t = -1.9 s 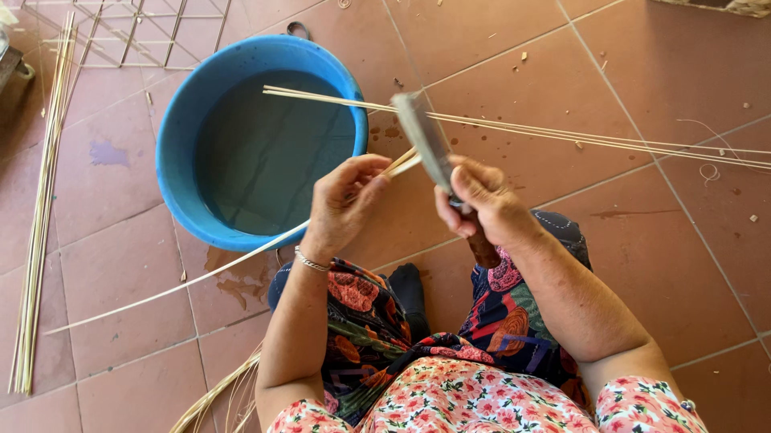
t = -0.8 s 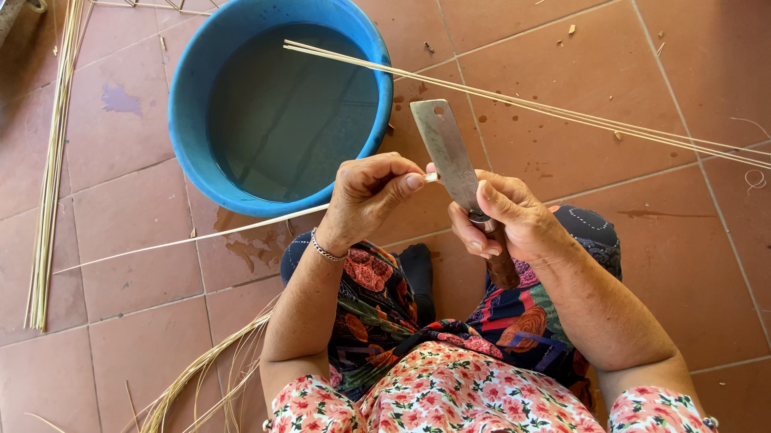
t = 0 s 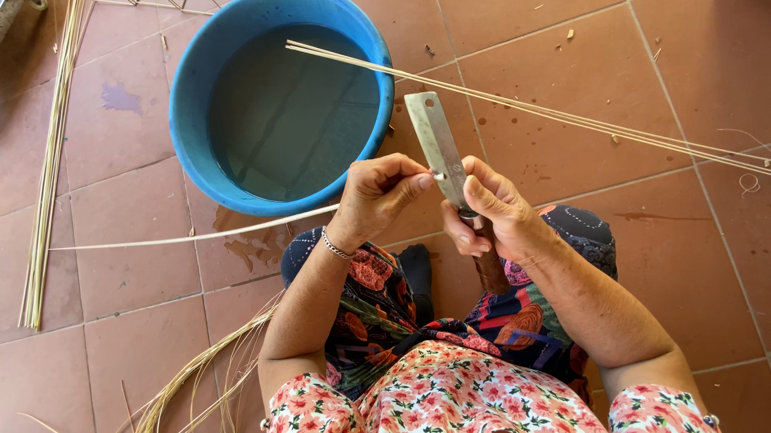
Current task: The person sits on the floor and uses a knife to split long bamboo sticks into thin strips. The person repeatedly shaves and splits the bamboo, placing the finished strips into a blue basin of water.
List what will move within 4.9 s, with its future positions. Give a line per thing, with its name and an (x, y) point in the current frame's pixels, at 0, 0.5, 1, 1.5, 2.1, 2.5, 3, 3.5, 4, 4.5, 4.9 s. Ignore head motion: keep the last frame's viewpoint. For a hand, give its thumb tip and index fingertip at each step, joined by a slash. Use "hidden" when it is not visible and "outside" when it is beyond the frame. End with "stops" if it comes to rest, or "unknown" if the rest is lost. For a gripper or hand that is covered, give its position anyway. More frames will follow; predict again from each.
cleaver knife with wooden handle: (454, 189) (470, 189) (460, 192) (450, 186) (462, 194) (460, 197) (446, 184) (463, 179) (466, 173) (464, 188) (459, 183)
long pale bamboo strip: (251, 229) (250, 221) (245, 227) (246, 238) (246, 226) (247, 226) (249, 240) (255, 240) (263, 245) (260, 237) (262, 249)
left hand: (431, 180)/(429, 178) (426, 186)/(422, 186) (425, 190)/(428, 187) (429, 187)/(429, 187) (427, 190)/(419, 193) (428, 192)/(422, 193) (426, 184)/(423, 185) (423, 187)/(420, 185) (419, 180)/(426, 180) (424, 193)/(425, 189) (425, 191)/(426, 190)
right hand: (478, 178)/(449, 179) (496, 167)/(428, 171) (483, 173)/(423, 177) (474, 176)/(432, 174) (485, 177)/(424, 179) (482, 179)/(423, 182) (471, 171)/(425, 174) (487, 161)/(422, 176) (491, 159)/(432, 159) (491, 178)/(428, 181) (484, 172)/(425, 177)

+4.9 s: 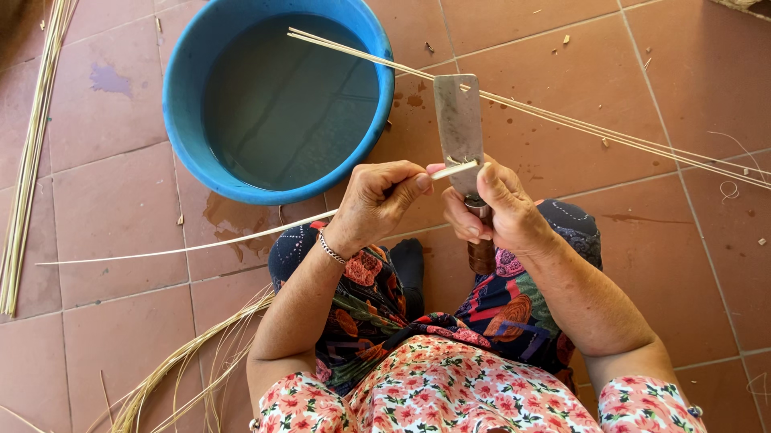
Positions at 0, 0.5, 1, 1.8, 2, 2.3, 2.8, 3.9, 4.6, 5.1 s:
cleaver knife with wooden handle: (466, 174) (462, 166) (469, 168) (455, 165) (455, 169) (460, 159) (495, 142) (463, 163) (460, 154) (496, 135)
long pale bamboo strip: (261, 233) (260, 239) (272, 228) (266, 234) (265, 236) (271, 232) (286, 226) (298, 223) (303, 224) (297, 220)
left hand: (430, 181)/(431, 181) (429, 174)/(428, 177) (448, 179)/(442, 149) (451, 177)/(450, 168) (445, 176)/(443, 169) (422, 183)/(420, 175) (409, 174)/(408, 162) (471, 169)/(470, 133) (444, 177)/(429, 174) (404, 158)/(410, 153)
right hand: (494, 164)/(432, 167) (485, 156)/(429, 162) (495, 167)/(450, 165) (468, 164)/(451, 185) (468, 161)/(453, 183) (473, 148)/(445, 163) (512, 133)/(467, 133) (462, 170)/(451, 178) (458, 160)/(445, 164) (495, 144)/(466, 131)

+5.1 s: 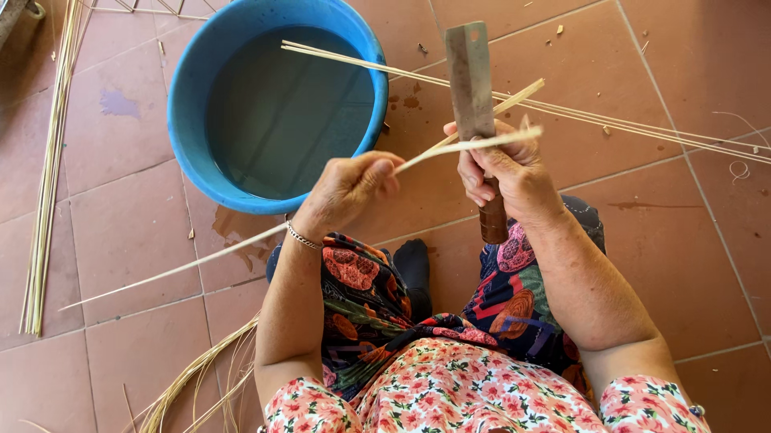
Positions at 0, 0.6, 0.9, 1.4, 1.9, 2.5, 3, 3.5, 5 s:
cleaver knife with wooden handle: (478, 131) (489, 130) (468, 153) (466, 148) (466, 156) (455, 159) (476, 145) (480, 130) (467, 136)
long pale bamboo strip: (292, 224) (315, 196) (328, 214) (327, 196) (325, 217) (328, 215) (308, 159) (361, 140) (360, 186)
left hand: (391, 159)/(398, 154) (400, 150)/(398, 149) (419, 157)/(417, 158) (428, 148)/(419, 132) (470, 139)/(464, 131) (428, 158)/(423, 157) (374, 177)/(372, 176) (467, 133)/(458, 86) (463, 148)/(462, 117)
right hand: (477, 139)/(449, 128) (493, 134)/(470, 111) (458, 159)/(431, 139) (458, 153)/(436, 142) (455, 158)/(456, 171) (448, 162)/(446, 171) (465, 147)/(461, 156) (470, 145)/(460, 150) (455, 150)/(449, 159)

